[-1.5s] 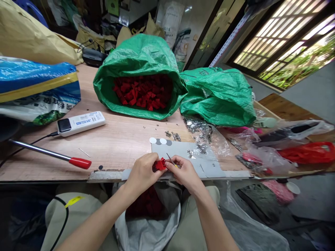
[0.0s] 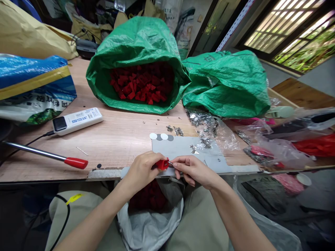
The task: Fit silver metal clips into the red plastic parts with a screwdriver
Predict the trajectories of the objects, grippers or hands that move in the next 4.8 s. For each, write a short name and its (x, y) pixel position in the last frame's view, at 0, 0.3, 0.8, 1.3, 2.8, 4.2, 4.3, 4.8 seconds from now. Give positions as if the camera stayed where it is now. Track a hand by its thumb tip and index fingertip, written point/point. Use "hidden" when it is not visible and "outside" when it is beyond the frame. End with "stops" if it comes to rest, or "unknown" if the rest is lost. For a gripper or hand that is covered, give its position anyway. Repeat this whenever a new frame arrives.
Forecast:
small yellow-handled screwdriver: (175, 166) (175, 165) (177, 166) (175, 163) (176, 162) (157, 146) (163, 146) hidden
left hand: (163, 166)/(167, 164) (162, 166)/(166, 162) (162, 166)/(166, 162) (163, 166)/(166, 161) (167, 164)/(165, 159) (147, 203)/(145, 191) unknown
right hand: (172, 163)/(169, 168) (171, 163)/(168, 167) (172, 161)/(169, 165) (171, 162)/(167, 165) (174, 160)/(169, 162) (155, 148)/(151, 140) (163, 150)/(159, 142) unknown

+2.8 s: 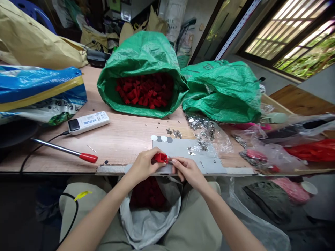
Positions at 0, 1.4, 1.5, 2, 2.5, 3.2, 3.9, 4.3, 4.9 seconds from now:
red plastic part: hidden hidden hidden hidden (146, 94) (165, 156) (169, 156) (173, 157) (173, 162)
small yellow-handled screwdriver: (174, 161) (157, 146) (163, 147) hidden hidden (179, 128) (187, 151) (185, 153) (185, 159)
left hand: (165, 162)/(164, 158) (147, 196)/(145, 187) unknown
right hand: (172, 159)/(167, 162) (155, 147)/(152, 140) (162, 150)/(159, 142) unknown

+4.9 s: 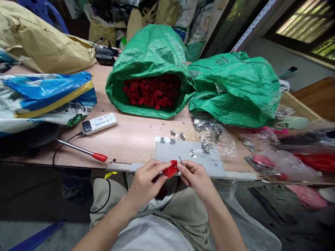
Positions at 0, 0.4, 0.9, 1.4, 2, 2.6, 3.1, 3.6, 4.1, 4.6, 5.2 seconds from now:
red plastic part: (171, 169) (176, 176) (177, 178) (165, 162) stops
small yellow-handled screwdriver: (183, 165) (183, 172) (184, 177) (195, 151) (185, 147) (180, 149) (184, 148) (184, 154) (185, 153) (176, 156) (173, 158)
left hand: (166, 173)/(174, 163) (171, 179)/(180, 170) (175, 181)/(179, 173) (164, 165)/(168, 159) stops
right hand: (177, 163)/(176, 171) (179, 170)/(178, 177) (181, 178)/(176, 183) (192, 152)/(192, 154) (181, 147)/(182, 152) (176, 149)/(174, 150) (182, 149)/(179, 150) (182, 154)/(178, 153) (180, 153)/(180, 155) (172, 156)/(173, 161) (168, 158)/(169, 161)

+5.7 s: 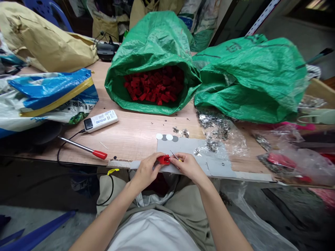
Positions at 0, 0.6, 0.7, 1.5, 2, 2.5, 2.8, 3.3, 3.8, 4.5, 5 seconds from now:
small yellow-handled screwdriver: (177, 158) (178, 162) (178, 162) (176, 162) (177, 162) (176, 162) (176, 162) (176, 162) (175, 161) (175, 161) (173, 168)
left hand: (161, 164)/(167, 156) (164, 164)/(169, 157) (164, 164)/(170, 157) (167, 163)/(170, 157) (166, 164)/(170, 157) (166, 164)/(170, 157) (164, 164)/(169, 157) (164, 164)/(169, 157) (164, 164)/(170, 157) (166, 163)/(168, 157) (161, 156)/(161, 163)
right hand: (169, 157)/(170, 162) (177, 161)/(174, 162) (177, 162)/(173, 164) (174, 160)/(172, 165) (173, 160)/(171, 166) (173, 160)/(172, 166) (172, 159)/(171, 166) (172, 160)/(171, 166) (173, 159)/(172, 165) (172, 159)/(172, 164) (171, 172)/(165, 157)

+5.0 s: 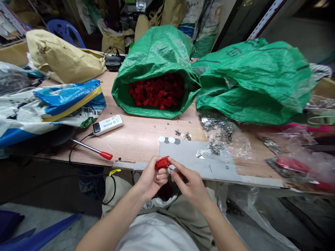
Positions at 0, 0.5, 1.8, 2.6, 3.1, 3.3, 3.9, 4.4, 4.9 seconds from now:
red plastic part: hidden hidden (154, 120) (171, 162) (171, 158) (172, 158) (174, 162) stops
small yellow-handled screwdriver: (174, 169) (173, 169) (195, 164) (192, 136) (193, 146) (190, 155) (188, 159) (183, 157) (185, 160)
left hand: (162, 157)/(163, 164) (162, 159)/(158, 169) (159, 120)/(159, 120) (175, 173)/(174, 152) (174, 165)/(169, 151) (174, 162)/(172, 151) (177, 167)/(176, 154) (171, 162)/(174, 154) (171, 165)/(177, 157)
right hand: (172, 173)/(166, 159) (175, 169)/(168, 159) (188, 159)/(184, 155) (186, 135)/(184, 136) (186, 145)/(185, 151) (179, 152)/(181, 157) (179, 156)/(182, 163) (177, 156)/(177, 160) (180, 159)/(179, 170)

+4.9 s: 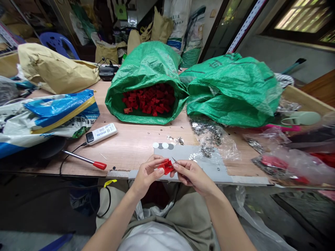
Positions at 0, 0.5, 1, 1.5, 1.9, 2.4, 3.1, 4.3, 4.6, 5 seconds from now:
red plastic part: (166, 167) (169, 169) (171, 183) (171, 178) (168, 172) (168, 176) (163, 168) stops
small yellow-handled screwdriver: (177, 164) (183, 165) (178, 173) (182, 177) (180, 173) (177, 173) (193, 166) (199, 161) (196, 162) (188, 160)
left hand: (164, 170)/(169, 162) (166, 174)/(172, 163) (171, 187)/(179, 173) (169, 178)/(177, 172) (165, 174)/(172, 167) (165, 175)/(173, 169) (158, 171)/(165, 165) (163, 170)/(164, 166) stops
right hand: (172, 164)/(172, 175) (176, 163)/(177, 175) (172, 177)/(169, 177) (173, 175)/(171, 176) (174, 173)/(170, 177) (171, 173)/(170, 178) (186, 163)/(183, 162) (193, 159)/(192, 159) (191, 161)/(190, 162) (184, 160)/(184, 162)

